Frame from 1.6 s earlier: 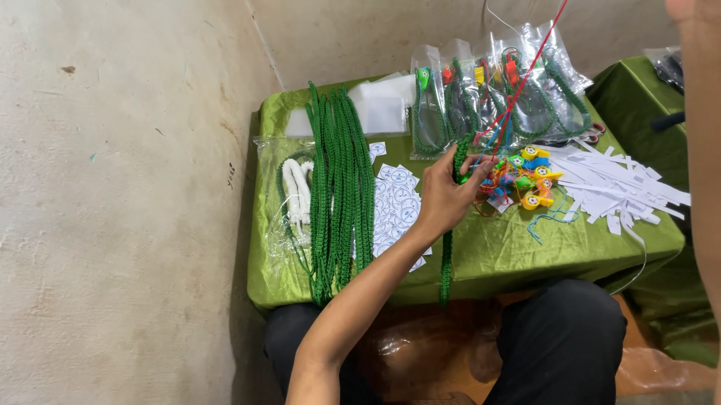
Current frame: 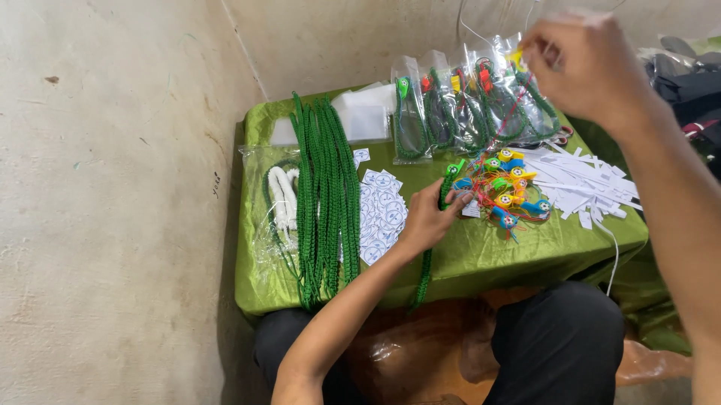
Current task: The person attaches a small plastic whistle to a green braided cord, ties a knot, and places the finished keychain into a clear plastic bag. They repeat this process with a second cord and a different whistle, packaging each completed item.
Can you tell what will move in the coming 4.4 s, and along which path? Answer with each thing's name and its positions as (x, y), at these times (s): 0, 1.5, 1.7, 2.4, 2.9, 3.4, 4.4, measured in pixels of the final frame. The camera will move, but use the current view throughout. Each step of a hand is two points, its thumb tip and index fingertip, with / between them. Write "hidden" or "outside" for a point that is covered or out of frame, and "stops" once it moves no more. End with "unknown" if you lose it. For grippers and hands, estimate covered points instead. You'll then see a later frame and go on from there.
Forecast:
green braided cord: (428, 250) (396, 218) (394, 223) (391, 228) (394, 224) (391, 235) (359, 214)
green whistle with blue string: (492, 164) (502, 156) (504, 133) (505, 93) (507, 40) (519, 72) (440, 179)
left hand: (471, 194)/(443, 206) (392, 154)/(402, 177) (391, 155)/(402, 178) (395, 156)/(404, 174) (431, 183)/(424, 164) (424, 184)/(396, 193) (382, 190)/(365, 205)
right hand: (528, 78)/(520, 74) (500, 164)/(499, 154) (498, 141)/(501, 130) unknown

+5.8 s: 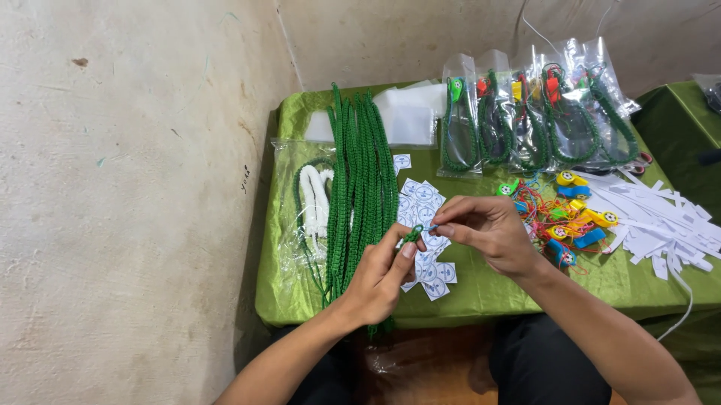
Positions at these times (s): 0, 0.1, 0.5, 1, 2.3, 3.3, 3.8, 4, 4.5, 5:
green braided cord: (408, 239) (409, 242) (408, 254) (404, 254) (399, 254) (402, 245) (404, 252) (398, 273) (398, 281) (390, 270)
green whistle with blue string: (461, 202) (458, 201) (458, 201) (458, 201) (458, 201) (458, 201) (458, 201) (458, 201) (458, 201) (431, 251)
left hand: (408, 243)/(425, 255) (409, 246)/(423, 261) (419, 257)/(413, 273) (417, 254)/(413, 268) (424, 248)/(422, 241) (417, 241)/(419, 240) (417, 244)/(418, 241) (419, 244)/(420, 247) (423, 253)/(426, 252) (405, 242)/(430, 235)
right hand: (437, 231)/(436, 221) (438, 235)/(436, 225) (429, 251)/(431, 244) (427, 251)/(430, 228) (440, 239)/(466, 233) (431, 243)/(440, 231) (425, 242)/(423, 234) (429, 247)/(427, 237) (438, 256)/(440, 250) (540, 194)/(556, 186)

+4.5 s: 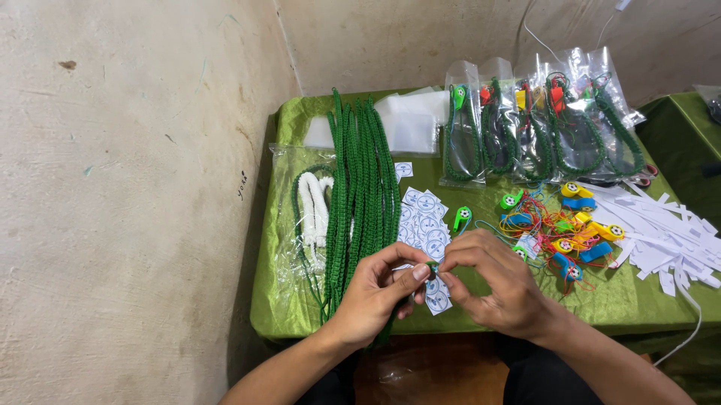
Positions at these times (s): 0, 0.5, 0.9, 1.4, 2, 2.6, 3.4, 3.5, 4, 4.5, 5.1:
green braided cord: (400, 299) (391, 288) (387, 283) (386, 308) (379, 307) (392, 301) (409, 275) (409, 276) (418, 285) (419, 290) (444, 286)
green whistle with blue string: (462, 217) (434, 267) (424, 233) (423, 249) (418, 242) (430, 251) (425, 276) (425, 277) (429, 285) (445, 309) (450, 282)
left hand: (426, 271)/(429, 269) (407, 258)/(433, 251) (402, 256)/(424, 255) (413, 249)/(428, 259) (401, 233)/(419, 229) (415, 245)/(431, 236) (439, 276)/(440, 268) (438, 278)/(440, 269) (444, 291)/(444, 287) (450, 288)/(448, 284) (441, 287)/(447, 277)
right hand: (443, 275)/(444, 268) (549, 211)/(565, 203) (602, 166)/(615, 167) (512, 184)/(522, 165) (423, 251)/(411, 243) (408, 274)/(402, 273) (453, 272)/(444, 260) (452, 274)/(442, 262) (451, 284)/(452, 282) (458, 284)/(458, 285) (455, 286)/(458, 288)

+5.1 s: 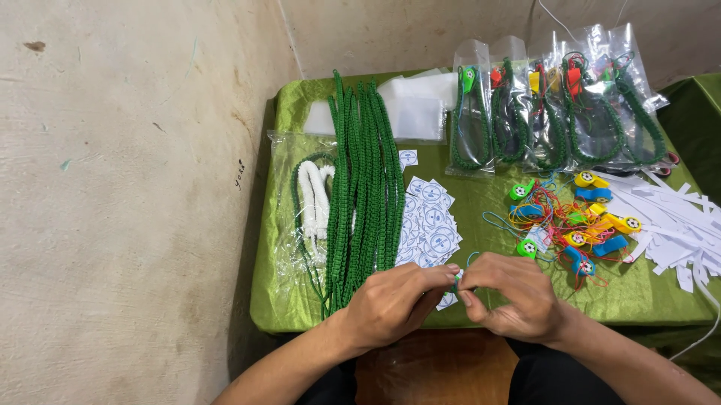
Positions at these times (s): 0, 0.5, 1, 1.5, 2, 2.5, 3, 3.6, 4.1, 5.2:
green braided cord: (448, 288) (453, 286) (443, 290) (431, 299) (432, 290) (430, 296) (426, 291) (439, 229) (409, 201) (492, 299)
green whistle with blue string: (455, 283) (459, 284) (453, 286) hidden hidden hidden (466, 293) (566, 229) (529, 232) (501, 313)
left hand: (445, 289)/(452, 279) (440, 299)/(453, 286) (444, 301)/(453, 288) (444, 295)/(449, 286) (453, 296)/(452, 278) (459, 302)/(458, 292) (454, 289)/(453, 290) (371, 241)/(391, 209) (349, 237)/(369, 198) (443, 322)/(465, 284)
right hand: (460, 288)/(463, 290) (459, 289)/(469, 282) (464, 292)/(461, 289) (481, 278)/(487, 277) (495, 265)/(500, 265) (493, 258)/(501, 262) (535, 254)/(541, 254) (640, 225)/(639, 221) (588, 223)/(587, 221) (532, 290)/(521, 273)

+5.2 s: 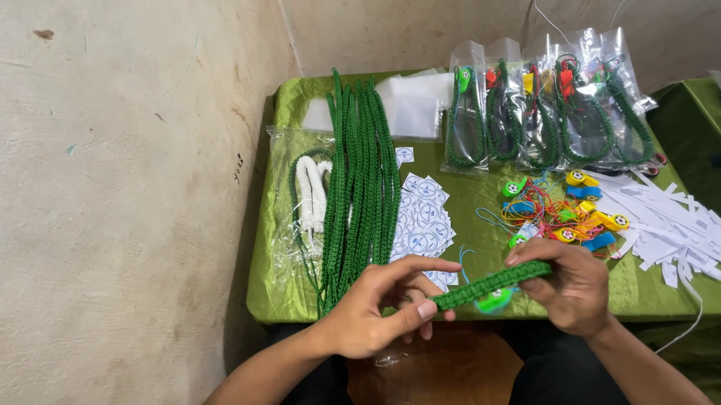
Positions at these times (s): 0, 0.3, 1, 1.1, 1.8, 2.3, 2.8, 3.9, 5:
green braided cord: (484, 286) (457, 229) (449, 211) (445, 213) (439, 232) (437, 239) (433, 251) (439, 279) (445, 264)
green whistle with blue string: (493, 299) (531, 289) (496, 316) (491, 320) (459, 345) (426, 338) (417, 349) (415, 373) (386, 350)
left hand: (437, 305)/(459, 270) (407, 262)/(421, 225) (409, 248)/(424, 214) (410, 249)/(423, 214) (419, 238)/(426, 208) (430, 241)/(436, 217) (425, 242)/(438, 228) (449, 274)/(466, 277) (439, 263)/(465, 260)
right hand: (524, 279)/(514, 264) (530, 243)/(512, 222) (489, 258)/(477, 221) (483, 264)/(473, 220) (443, 267)/(438, 219) (436, 261)/(436, 212) (434, 264)/(434, 211) (487, 230)/(442, 219) (486, 221)/(454, 220)

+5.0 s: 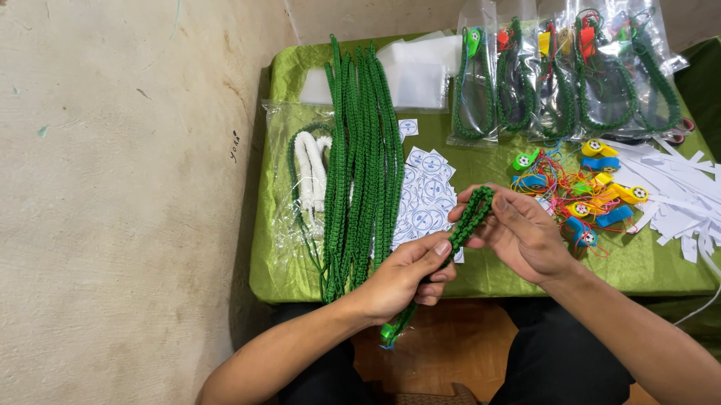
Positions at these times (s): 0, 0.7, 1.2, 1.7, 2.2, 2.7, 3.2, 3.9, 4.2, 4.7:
green braided cord: (451, 245) (477, 254) (538, 259) (580, 236) (613, 221) (616, 225) (608, 225) (584, 241) (595, 235) (601, 256)
green whistle with blue string: (389, 333) (422, 339) (469, 355) (525, 340) (549, 321) (569, 321) (560, 323) (545, 327) (520, 308) (575, 324)
clear plastic bag: (418, 84) (418, 84) (418, 84) (418, 84) (418, 84) (418, 78) (442, 25) (519, 95) (470, 148) (461, 331)
left hand: (444, 244)/(471, 241) (462, 268)/(472, 292) (509, 308)/(522, 330) (551, 293)/(559, 312) (436, 111)/(435, 91) (411, 99)/(414, 106) (423, 48)/(428, 48) (453, 109)/(474, 118) (367, 152)/(388, 153) (302, 234)/(425, 363)
right hand: (495, 199)/(460, 198) (555, 185)/(501, 174) (570, 204)/(547, 197) (599, 213)/(581, 193) (629, 206)/(603, 181) (630, 209)/(618, 186) (620, 210)/(605, 187) (575, 225)/(551, 221) (556, 210)/(588, 221) (551, 271)/(588, 266)

